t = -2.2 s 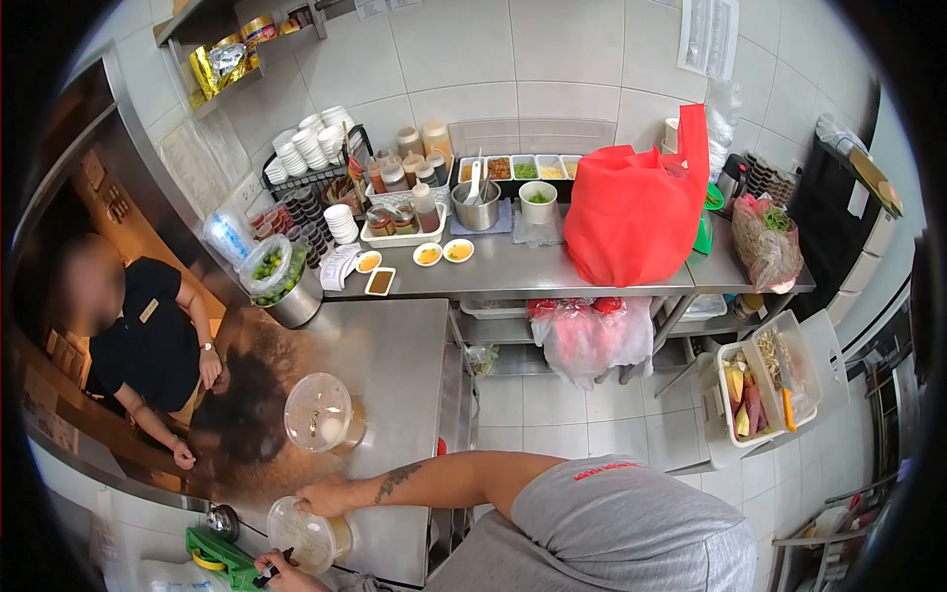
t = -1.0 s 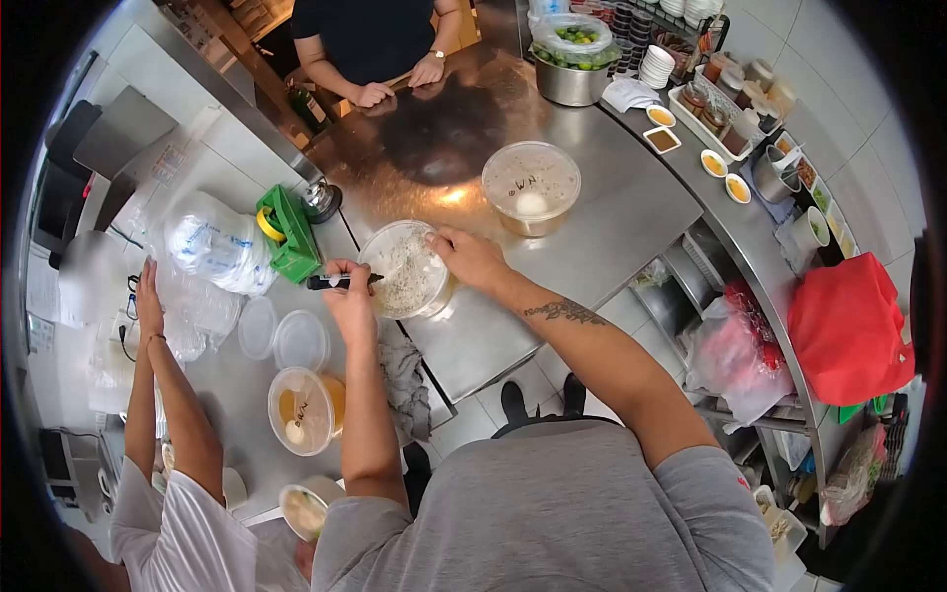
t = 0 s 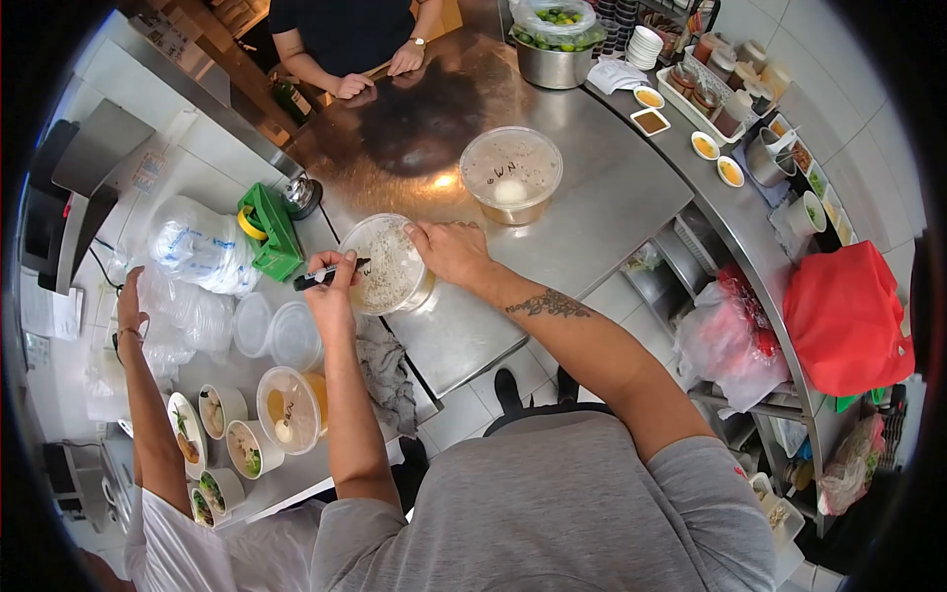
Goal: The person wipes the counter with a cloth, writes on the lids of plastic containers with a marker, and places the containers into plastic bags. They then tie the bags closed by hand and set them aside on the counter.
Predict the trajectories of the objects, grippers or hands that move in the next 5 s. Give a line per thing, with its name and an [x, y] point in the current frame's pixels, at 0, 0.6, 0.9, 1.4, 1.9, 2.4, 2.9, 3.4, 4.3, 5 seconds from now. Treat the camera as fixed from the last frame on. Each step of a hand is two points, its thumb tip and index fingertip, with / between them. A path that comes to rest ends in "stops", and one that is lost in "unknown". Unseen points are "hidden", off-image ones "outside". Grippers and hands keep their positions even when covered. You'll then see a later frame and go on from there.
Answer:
black marker pen: [330, 274] [337, 272] [327, 282] [326, 295] [318, 308] stops
clear plastic bag with blue print: hidden hidden hidden hidden [176, 239] [129, 231] [313, 374] [490, 588] outside [537, 568]
left hand: [350, 254]/[344, 262] [359, 255]/[354, 261] [322, 257]/[330, 263] [341, 295]/[347, 313] [202, 225]/[166, 242] [81, 236]/[81, 232] [166, 385]/[162, 363] [514, 578]/[475, 590] outside [570, 562]/[531, 559]
right hand: [414, 230]/[422, 236] [412, 232]/[423, 235] [408, 224]/[395, 224] [328, 328]/[335, 310] [347, 330]/[334, 314] [396, 279]/[383, 271] [382, 356]/[346, 299] [498, 569]/[470, 575] outside [519, 563]/[516, 556]

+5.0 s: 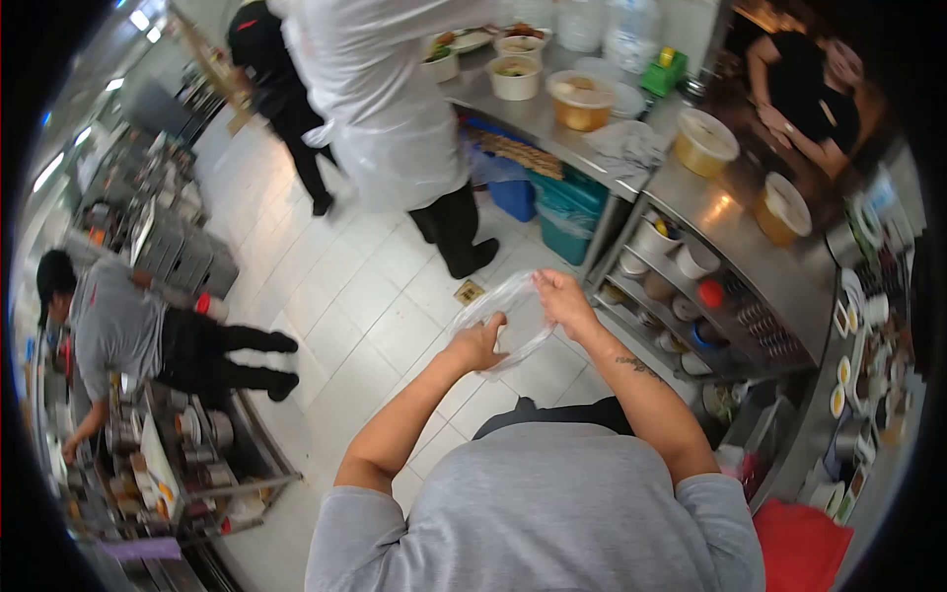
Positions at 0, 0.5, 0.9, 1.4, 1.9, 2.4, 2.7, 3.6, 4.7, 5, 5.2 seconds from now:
lidded plastic tub of broth with egg: [783, 209] [783, 209] [783, 209] [783, 209] [797, 199] [767, 228] [761, 231] [763, 232] [762, 212] stops
clear plastic bag with blue print: [506, 321] [657, 335] [741, 305] [751, 249] [759, 232] [773, 238] [782, 242] [769, 231] [798, 181] [808, 183] [815, 184]
left hand: [516, 359]/[505, 319] [657, 350]/[662, 327] [784, 206]/[765, 207] [776, 200]/[774, 207] [789, 176]/[787, 178] [758, 202]/[758, 206] [752, 198]/[751, 202] [735, 207]/[737, 209] [767, 108]/[764, 111] [756, 79]/[751, 76] [787, 137]/[785, 128]
right hand: [530, 285]/[527, 288] [688, 324]/[687, 306] [769, 296]/[761, 292] [773, 243]/[768, 248] [789, 232]/[783, 230] [795, 235]/[789, 230] [794, 222]/[786, 221] [801, 232]/[800, 241] [862, 203]/[859, 195] [833, 214]/[836, 211] [851, 212]/[863, 192]

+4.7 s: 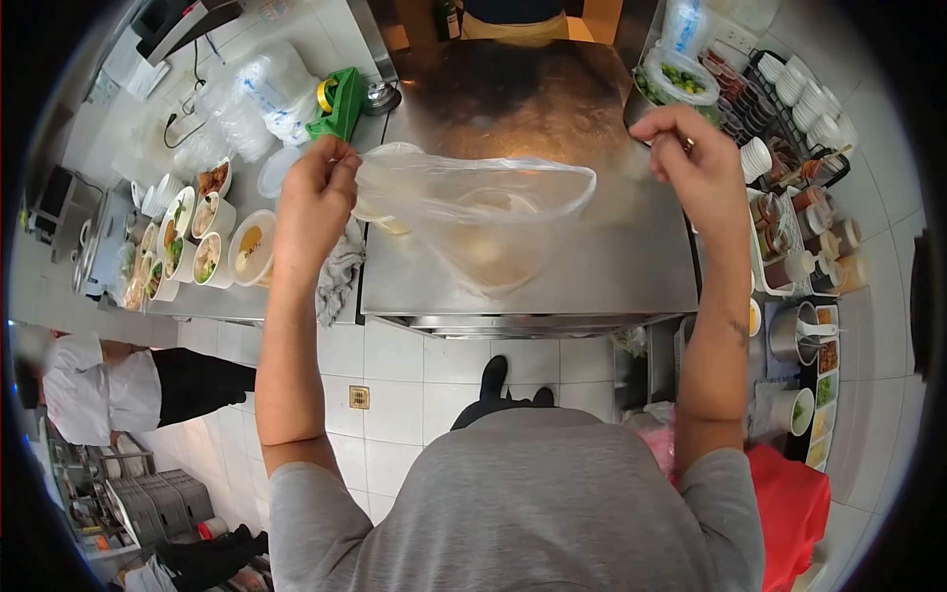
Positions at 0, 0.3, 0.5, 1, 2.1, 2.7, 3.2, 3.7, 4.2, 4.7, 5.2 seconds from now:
clear plastic bag with blue print: [481, 212] [491, 216] [495, 227] [465, 214] [495, 203] [495, 232] [490, 227] [491, 235] [493, 229] stops
left hand: [354, 164]/[355, 169] [311, 138]/[309, 135] [408, 178]/[405, 156] [423, 153]/[413, 154] [497, 245]/[512, 215] [531, 238]/[538, 253] [481, 216]/[474, 219] [488, 214]/[492, 215] [489, 230]/[497, 215] [490, 232]/[487, 223] [488, 229]/[487, 224]
right hand: [633, 145]/[620, 135] [578, 212]/[586, 193] [598, 219]/[625, 130] [451, 202]/[447, 186] [472, 228]/[491, 199] [495, 223]/[500, 239] [500, 228]/[500, 223] [510, 226]/[499, 206] [506, 222]/[510, 214] [499, 224]/[496, 228] [498, 219]/[498, 229]

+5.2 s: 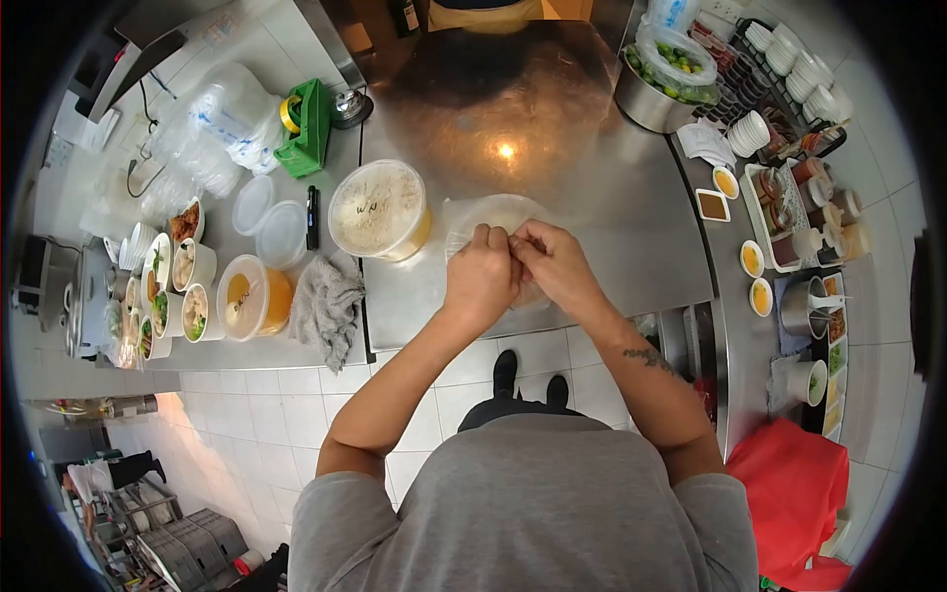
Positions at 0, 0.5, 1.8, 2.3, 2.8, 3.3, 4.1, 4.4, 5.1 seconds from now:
lidded plastic tub of broth with egg: [505, 247] [505, 247] [628, 207] [653, 213] stops
clear plastic bag with blue print: [503, 247] [502, 246] [630, 215] [657, 219] stops
clear plastic bag with blue print: hidden hidden hidden hidden hidden [225, 116] [218, 236] [325, 432] outside
grey wiping cloth: [327, 306] [327, 306] [336, 292] [539, 193] [348, 300] [338, 302] stops
left hand: [503, 256]/[501, 250] [503, 254]/[495, 249] [348, 308]/[329, 281] [581, 222]/[571, 189] [332, 296]/[331, 276] [205, 88]/[200, 110] [291, 335]/[295, 327] [421, 454]/[416, 450] outside
right hand: [513, 243]/[513, 253] [512, 245]/[512, 243] [660, 201]/[666, 196] [677, 198]/[678, 187] [623, 147]/[620, 132] [436, 214]/[435, 210] [361, 141]/[334, 168] [322, 416]/[303, 400] outside

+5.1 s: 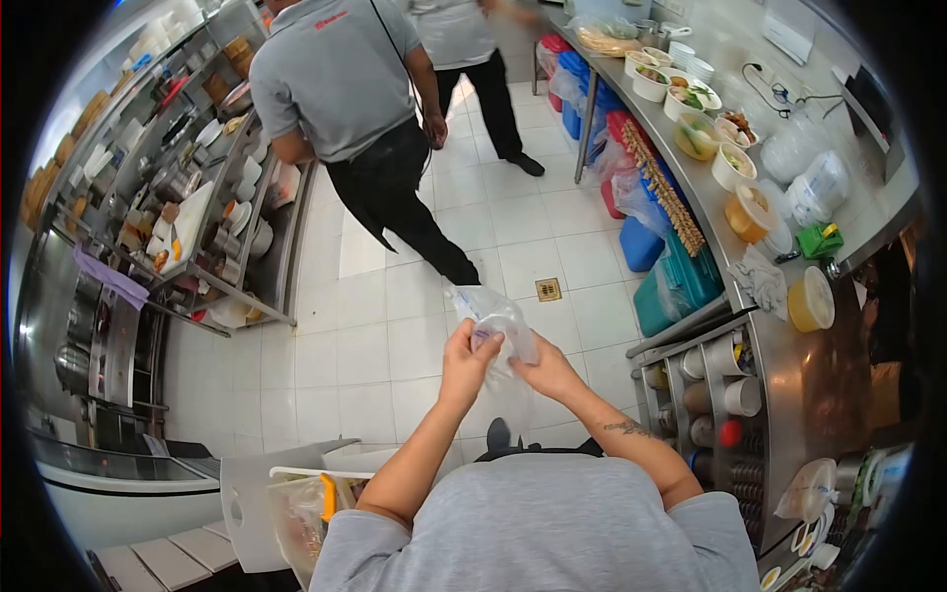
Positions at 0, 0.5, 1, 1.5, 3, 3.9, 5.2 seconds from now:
lidded plastic tub of yellow soup marked WN: [809, 299] [809, 299] [809, 299] [809, 299] [809, 299] [815, 305] [810, 384]
clear plastic bag with blue print: [494, 334] [433, 361] [432, 355] [448, 365] [630, 404] [807, 382] hidden
left hand: [498, 335]/[491, 333] [391, 357]/[397, 354] [394, 353]/[401, 354] [416, 374]/[415, 370] [616, 421]/[625, 407] [813, 288]/[806, 290] [820, 352]/[818, 363]
right hand: [511, 359]/[511, 332] [476, 364]/[469, 365] [466, 340]/[466, 320] [487, 343]/[478, 332] [664, 395]/[662, 386] [822, 394]/[820, 394] [815, 406]/[814, 399]

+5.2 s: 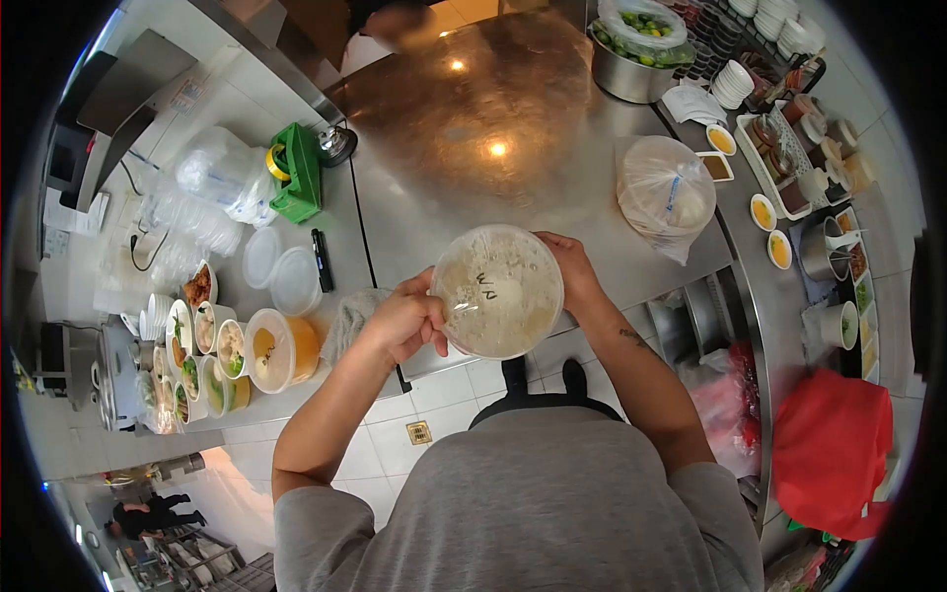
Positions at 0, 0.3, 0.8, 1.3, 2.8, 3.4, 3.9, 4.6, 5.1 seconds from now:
clear plastic bag with blue print: hidden [512, 298] [501, 304] [503, 304] [495, 288] [427, 283] [419, 274] [468, 288] [463, 315]
left hand: [442, 316]/[462, 279] [449, 315]/[466, 286] [453, 321]/[456, 316] [445, 305]/[448, 297] [381, 277]/[382, 272] [331, 236]/[340, 231] [475, 328]/[464, 244] [545, 331]/[543, 288] [465, 286]/[478, 305]
right hand: [532, 238]/[519, 238] [545, 244]/[533, 241] [559, 302]/[551, 307] [534, 247]/[533, 256] [601, 257]/[590, 246] [455, 306]/[447, 258] [434, 250]/[437, 244] [473, 282]/[487, 243] [495, 302]/[511, 283]

